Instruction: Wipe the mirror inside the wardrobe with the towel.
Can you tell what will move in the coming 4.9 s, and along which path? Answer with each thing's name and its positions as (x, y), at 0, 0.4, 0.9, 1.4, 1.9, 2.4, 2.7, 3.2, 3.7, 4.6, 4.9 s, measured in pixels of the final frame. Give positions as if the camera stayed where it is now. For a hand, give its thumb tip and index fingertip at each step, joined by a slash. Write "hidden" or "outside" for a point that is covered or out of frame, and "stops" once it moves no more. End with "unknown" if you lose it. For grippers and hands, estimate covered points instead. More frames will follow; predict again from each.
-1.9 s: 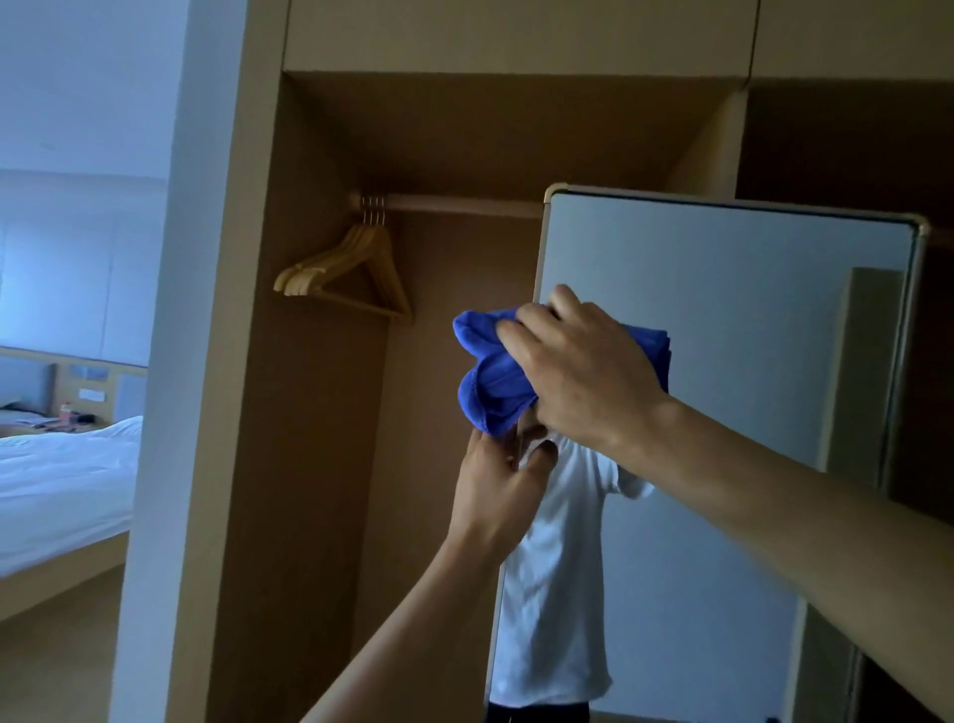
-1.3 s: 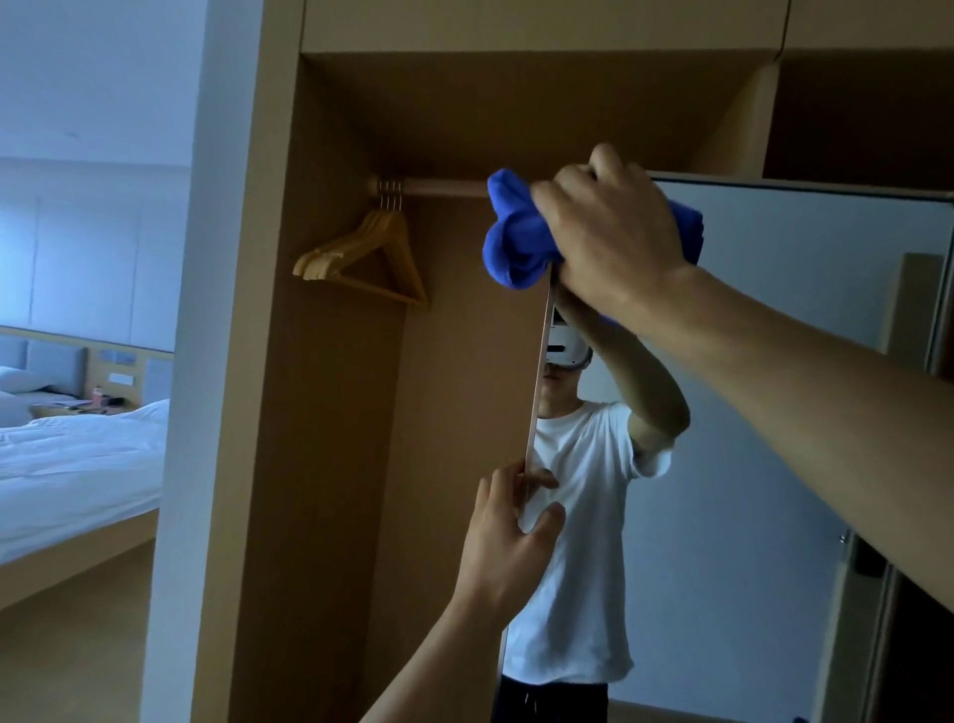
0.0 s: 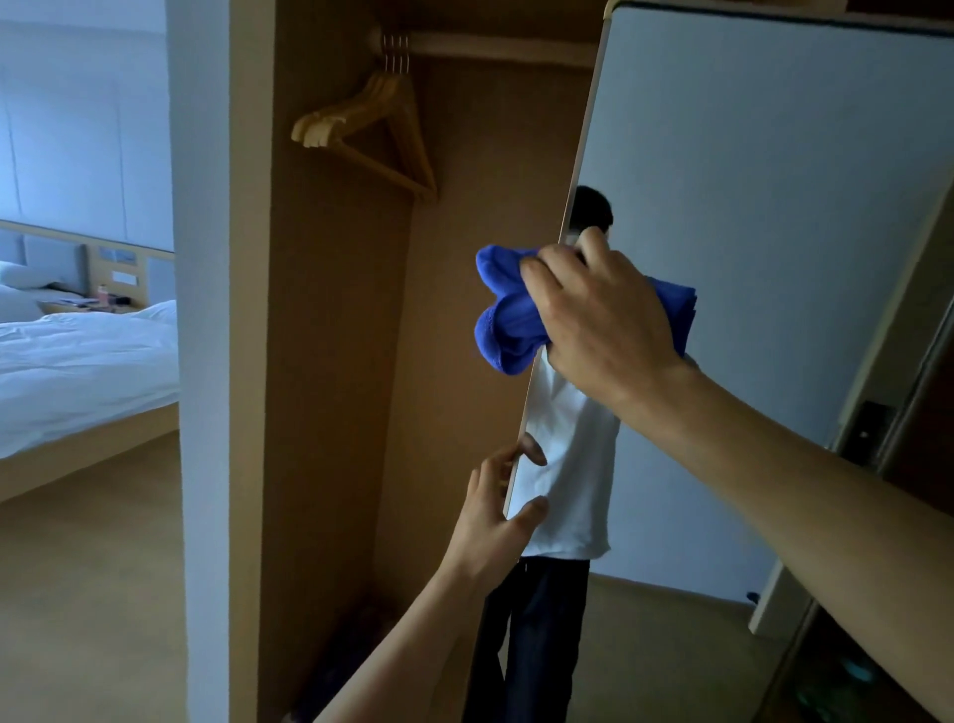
blue towel: (537, 310) (512, 465) (521, 403) (570, 490) (567, 489) (560, 557) (534, 616) (554, 571) (526, 679) outside outside
framed full-length mirror: (723, 373) (694, 382) (677, 407) (665, 413) (656, 423) (635, 449) (623, 472) (626, 487) (602, 514) (590, 564) (581, 576)
left hand: (543, 506)/(541, 458) (532, 537)/(526, 492) (484, 494)/(518, 500) (435, 480)/(495, 499) (448, 451)/(498, 488) (445, 456)/(508, 502) (446, 474)/(507, 510) (446, 496)/(501, 535) (449, 505)/(500, 544) (439, 576)/(488, 614) (440, 585)/(486, 619)
right hand: (572, 311)/(551, 283) (529, 467)/(507, 446) (554, 399)/(528, 377) (519, 511)/(502, 488) (514, 506)/(500, 495) (497, 597)/(483, 563) (484, 650)/(471, 627) (495, 601)/(482, 571) (468, 703)/(456, 682) outside outside

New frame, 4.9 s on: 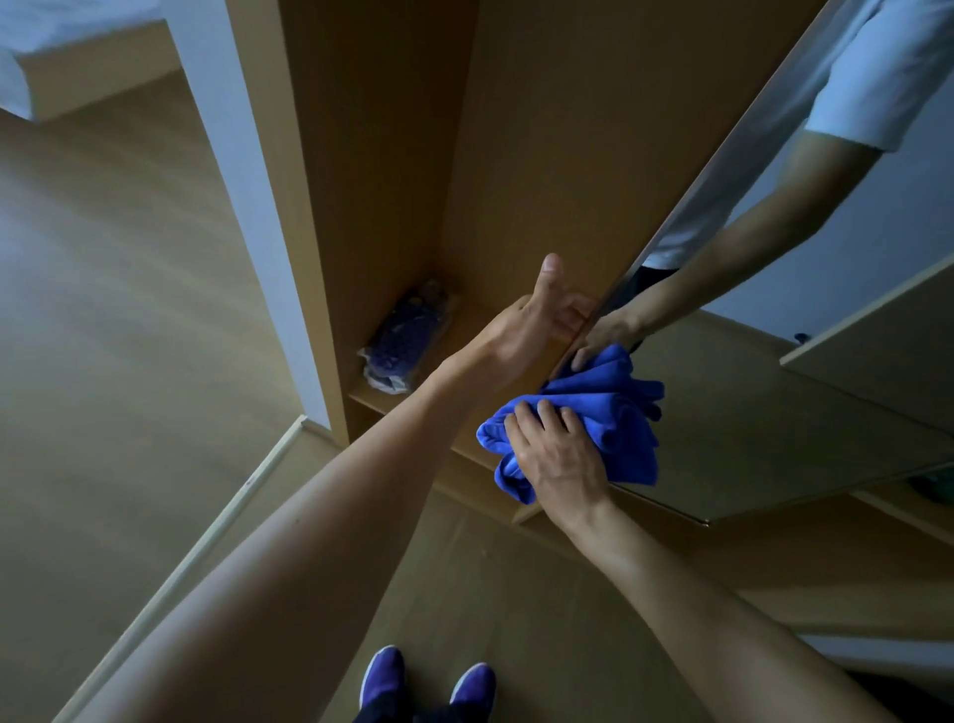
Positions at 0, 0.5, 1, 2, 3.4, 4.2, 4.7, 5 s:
blue towel: (593, 429) (603, 422) (569, 455) (507, 526) (568, 519) (585, 527) (572, 523) (621, 543)
framed full-length mirror: (775, 283) (761, 298) (722, 327) (713, 342) (700, 355) (708, 351) (689, 345) (679, 340)
left hand: (545, 259)/(597, 311) (531, 297)/(581, 350) (525, 315)/(573, 366) (505, 381)/(538, 400) (505, 402)/(523, 405) (531, 411)/(528, 398) (518, 425)/(504, 410) (545, 451)/(511, 419)
right hand: (537, 448)/(522, 422) (548, 444)/(530, 412) (520, 459)/(505, 446) (512, 509)/(517, 501) (581, 492)/(567, 497) (597, 501)/(586, 500) (583, 500)/(574, 499) (629, 516)/(620, 521)

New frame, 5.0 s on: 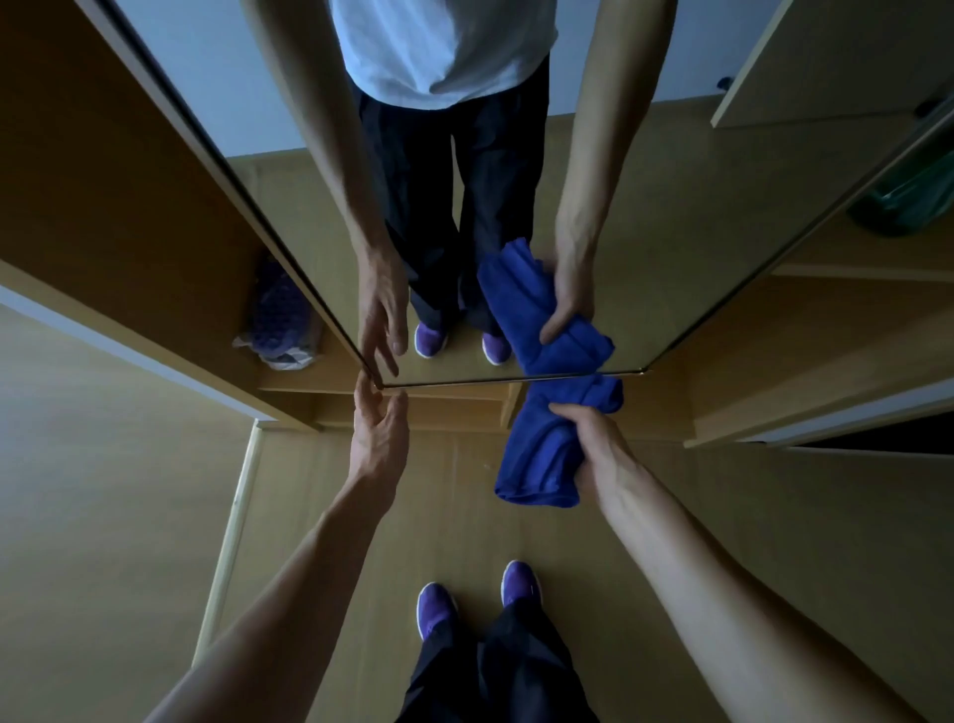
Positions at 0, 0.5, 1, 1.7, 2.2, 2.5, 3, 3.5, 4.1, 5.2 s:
blue towel: (547, 438) (535, 443) (595, 440) (638, 444) (686, 439) (730, 396) (701, 428) (772, 389) (795, 412) outside
framed full-length mirror: (514, 171) (509, 169) (490, 176) (497, 148) (578, 67) outside outside outside outside hidden
left hand: (405, 385)/(367, 360) (491, 401)/(454, 396) (499, 382)/(496, 380) (567, 406)/(528, 379) (754, 378)/(791, 341) (911, 211)/(914, 162) (840, 274)/(829, 259) (885, 281)/(844, 270) outside/(928, 223) unknown
right hand: (543, 408)/(545, 412) (534, 413)/(533, 413) (595, 413)/(592, 413) (639, 418)/(644, 417) (678, 401)/(688, 394) (731, 363)/(739, 362) (697, 401)/(704, 400) (792, 358)/(762, 364) (808, 367)/(789, 377) outside

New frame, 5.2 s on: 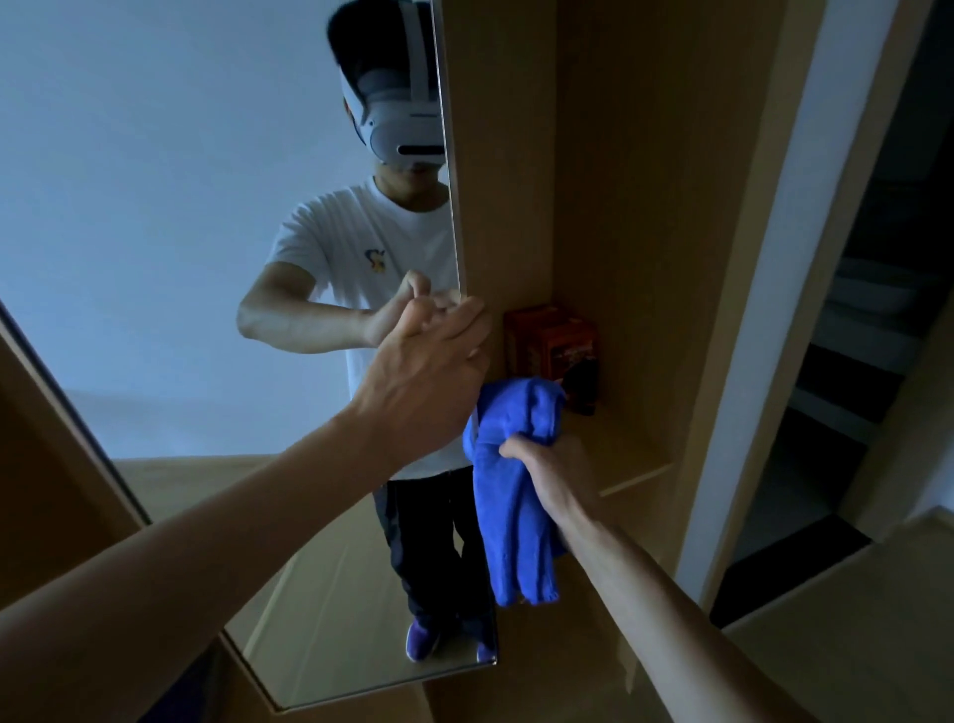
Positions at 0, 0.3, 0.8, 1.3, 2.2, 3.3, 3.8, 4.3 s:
blue towel: (513, 484) (505, 405) (508, 440) (495, 273) (493, 179) outside (491, 52) outside
framed full-length mirror: (268, 328) (245, 300) (226, 270) (184, 226) (171, 181) (135, 80) (140, 81) (131, 57)
left hand: (467, 361)/(476, 344) (452, 300)/(463, 281) (460, 275)/(459, 285) (435, 161)/(459, 131) (424, 87)/(438, 38) outside outside outside
right hand: (504, 447)/(512, 450) (499, 368)/(497, 372) (500, 405)/(501, 413) (487, 224)/(492, 240) (476, 124)/(474, 124) outside outside outside

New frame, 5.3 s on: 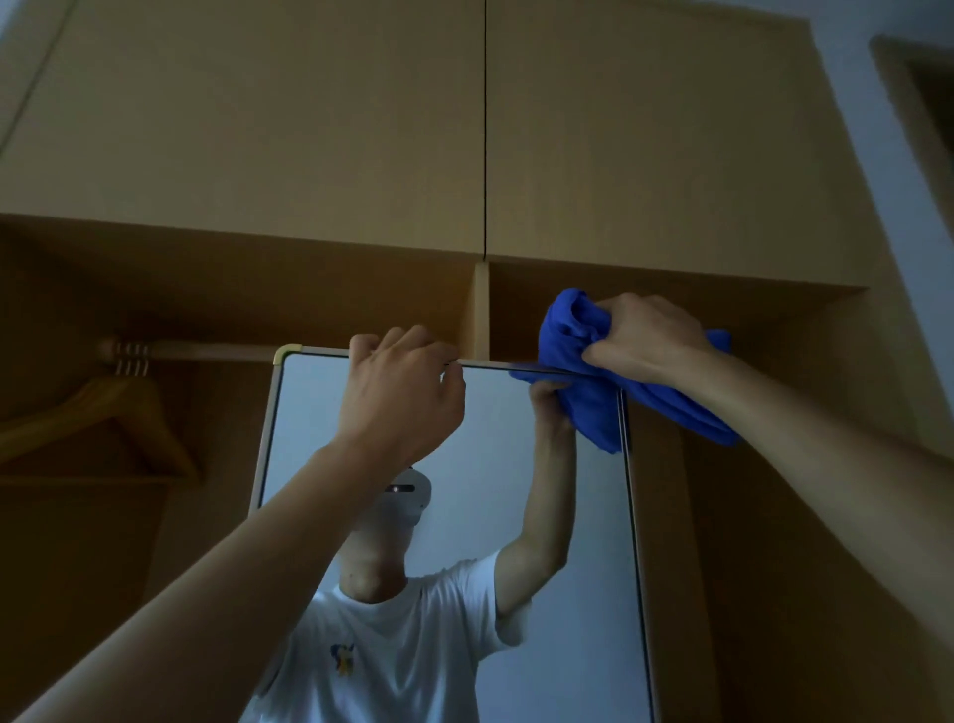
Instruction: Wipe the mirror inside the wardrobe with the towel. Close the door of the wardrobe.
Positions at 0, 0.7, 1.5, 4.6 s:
blue towel: (596, 355) (429, 348) (371, 400) outside
framed full-length mirror: (447, 544) (445, 556) (450, 605) outside
left hand: (446, 355)/(454, 352) (313, 344)/(334, 323) (293, 424)/(277, 358) outside
right hand: (592, 349)/(605, 350) (414, 333)/(428, 335) (375, 411)/(374, 382) outside

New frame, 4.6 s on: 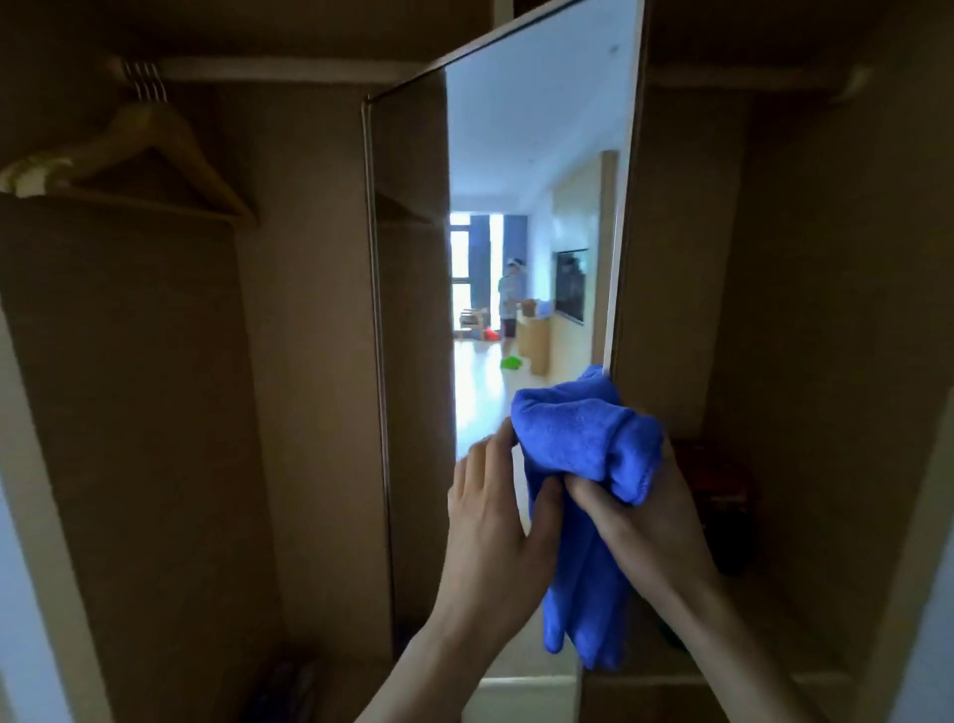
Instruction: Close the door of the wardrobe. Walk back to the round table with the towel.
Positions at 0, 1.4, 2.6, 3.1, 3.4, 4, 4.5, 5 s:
blue towel: (584, 484) (457, 520) (463, 428) (467, 430) (480, 491) (490, 722) outside hidden
framed full-length mirror: (499, 358) (426, 375) (458, 342) (462, 345) (461, 378) stops
left hand: (550, 475)/(536, 420) (455, 523)/(424, 446) (460, 433)/(445, 401) (464, 433)/(448, 403) (476, 478)/(445, 436) (502, 679)/(485, 617) outside unknown
right hand: (559, 467)/(594, 403) (442, 496)/(452, 528) (461, 419)/(460, 431) (459, 423)/(468, 407) (470, 475)/(469, 477) (517, 624)/(506, 648) outside unknown

